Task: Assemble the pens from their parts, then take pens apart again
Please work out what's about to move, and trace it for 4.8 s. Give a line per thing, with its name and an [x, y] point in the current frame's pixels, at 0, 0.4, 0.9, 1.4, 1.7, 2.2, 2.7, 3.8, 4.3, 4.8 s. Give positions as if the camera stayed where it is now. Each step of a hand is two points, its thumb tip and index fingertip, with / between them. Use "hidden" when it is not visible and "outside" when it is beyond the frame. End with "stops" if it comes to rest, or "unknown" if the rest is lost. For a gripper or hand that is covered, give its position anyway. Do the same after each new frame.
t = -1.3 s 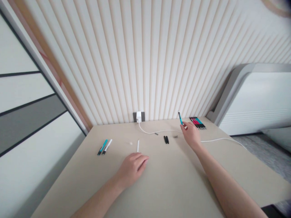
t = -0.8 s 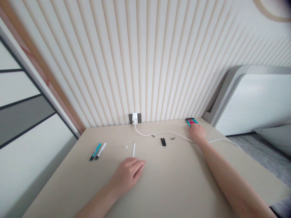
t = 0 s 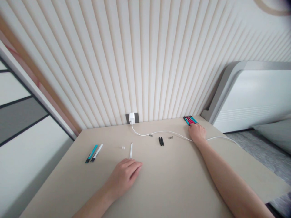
teal pen with black grip: [187, 122] [188, 122] [188, 122] [188, 122] [188, 122] [188, 122] [189, 122] [143, 153] [138, 150] [137, 151]
left hand: [139, 167]/[144, 167] [140, 168]/[144, 169] [139, 168]/[144, 168] [139, 168]/[143, 168] [139, 169]/[143, 168] [139, 168]/[143, 168] [139, 168]/[143, 169] [137, 161]/[138, 148] [132, 157]/[137, 150] [130, 155]/[135, 153]
right hand: [191, 126]/[191, 127] [192, 126]/[192, 127] [196, 125]/[195, 125] [202, 128]/[200, 124] [199, 128]/[194, 124] [193, 128]/[191, 127] [195, 128]/[194, 129] [156, 151]/[155, 153] [169, 135]/[167, 134] [171, 138]/[168, 136]

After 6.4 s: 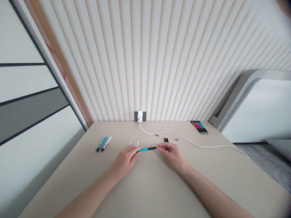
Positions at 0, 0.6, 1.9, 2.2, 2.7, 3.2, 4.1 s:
teal pen with black grip: [147, 149] [148, 151] [157, 136] [194, 124] [195, 127] stops
left hand: [139, 153]/[143, 150] [139, 154]/[145, 150] [137, 151]/[140, 138] [139, 155]/[145, 147] [139, 156]/[145, 153] [140, 155]/[145, 155] [140, 157]/[144, 157]
right hand: [158, 148]/[157, 147] [158, 151]/[157, 150] [170, 139]/[166, 139] [199, 129]/[198, 130] [201, 133]/[201, 133] stops

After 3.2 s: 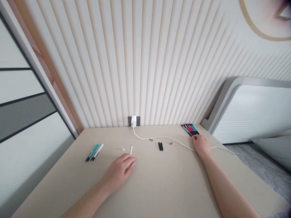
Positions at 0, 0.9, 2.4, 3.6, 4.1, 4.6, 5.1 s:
white pen barrel with black clip: [97, 152] [97, 152] [101, 149] [131, 157] [138, 167] [146, 158] [143, 156]
left hand: [133, 163]/[139, 162] [133, 164]/[138, 165] [101, 151]/[103, 149] [129, 159]/[133, 155] [140, 170]/[142, 164] [120, 150]/[124, 144] [123, 152]/[124, 151]
right hand: [194, 137]/[193, 138] [194, 137]/[193, 137] [159, 153]/[155, 152] [148, 158]/[143, 154] [141, 170]/[137, 170] [150, 158]/[147, 157] [148, 160]/[143, 156]

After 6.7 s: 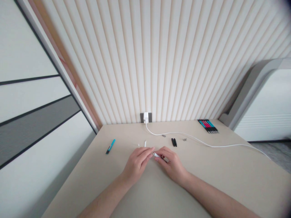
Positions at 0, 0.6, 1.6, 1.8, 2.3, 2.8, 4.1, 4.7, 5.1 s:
white pen barrel with black clip: [160, 157] [163, 148] [164, 148] [166, 148] [164, 149] [159, 154] [157, 154] [154, 157] [153, 156]
white pen refill: [145, 145] [145, 145] [147, 150] [147, 150] [146, 146] [148, 146] [156, 150] [161, 154] [162, 158]
left hand: [150, 156]/[155, 149] [143, 155]/[143, 157] [142, 155]/[141, 159] [142, 155]/[141, 160] [143, 151]/[142, 155] [147, 149]/[148, 150] [156, 159]/[156, 149] [156, 159]/[158, 154] [155, 158]/[158, 155]
right hand: [156, 158]/[154, 156] [165, 146]/[160, 143] [166, 144]/[161, 141] [166, 143]/[161, 141] [163, 146]/[160, 143] [159, 154]/[157, 153] [158, 156]/[157, 154] [161, 156]/[158, 154] [161, 158]/[158, 157]

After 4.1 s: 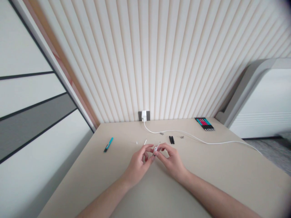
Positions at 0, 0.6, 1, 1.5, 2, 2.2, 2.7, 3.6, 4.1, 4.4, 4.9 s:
white pen barrel with black clip: [155, 151] [152, 154] [151, 154] [151, 154] [152, 155] [152, 157] [151, 154] [144, 149] [144, 148] stops
white pen refill: [154, 147] [159, 151] [160, 154] [159, 157] [159, 156] [156, 159] [157, 155] [152, 143] [152, 144] stops
small metal pen spring: [161, 134] [161, 134] [161, 134] [161, 134] [161, 134] [161, 134] [161, 134] [161, 134] [161, 136] [160, 139] [161, 143]
left hand: [154, 157]/[154, 147] [154, 156]/[156, 152] [153, 156]/[156, 152] [152, 155]/[154, 152] [153, 157]/[156, 155] [153, 157]/[156, 156] [151, 154]/[153, 152] [145, 149]/[147, 147] [144, 149]/[146, 147] [144, 149]/[146, 147] [143, 148]/[144, 147]
right hand: [156, 153]/[155, 151] [159, 153]/[156, 152] [159, 155]/[156, 154] [159, 158]/[156, 157] [158, 157]/[156, 156] [156, 159]/[155, 158] [157, 157]/[155, 154] [166, 140]/[163, 137] [163, 138]/[162, 136] [162, 139]/[162, 141] [164, 144]/[163, 145]

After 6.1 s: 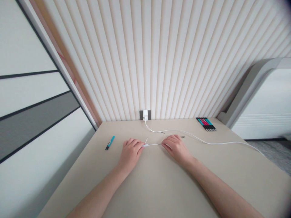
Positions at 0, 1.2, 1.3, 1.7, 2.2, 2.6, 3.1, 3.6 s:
white pen barrel with black clip: [145, 146] [145, 146] [145, 146] [147, 149] [147, 150] [149, 154] [150, 150] [152, 148]
white pen refill: [153, 145] [153, 145] [153, 145] [153, 148] [155, 150] hidden hidden hidden
left hand: [143, 147]/[146, 145] [144, 148]/[146, 146] [144, 148]/[147, 146] [146, 150]/[149, 149] [148, 152]/[150, 148] [150, 155]/[152, 152] [148, 153]/[149, 148] [147, 153]/[148, 149]
right hand: [163, 145]/[163, 146] [163, 145]/[163, 146] [163, 145]/[162, 146] [161, 149]/[160, 150] [160, 152]/[156, 150] [158, 153]/[154, 152] [160, 151]/[158, 150] [162, 149]/[160, 148]

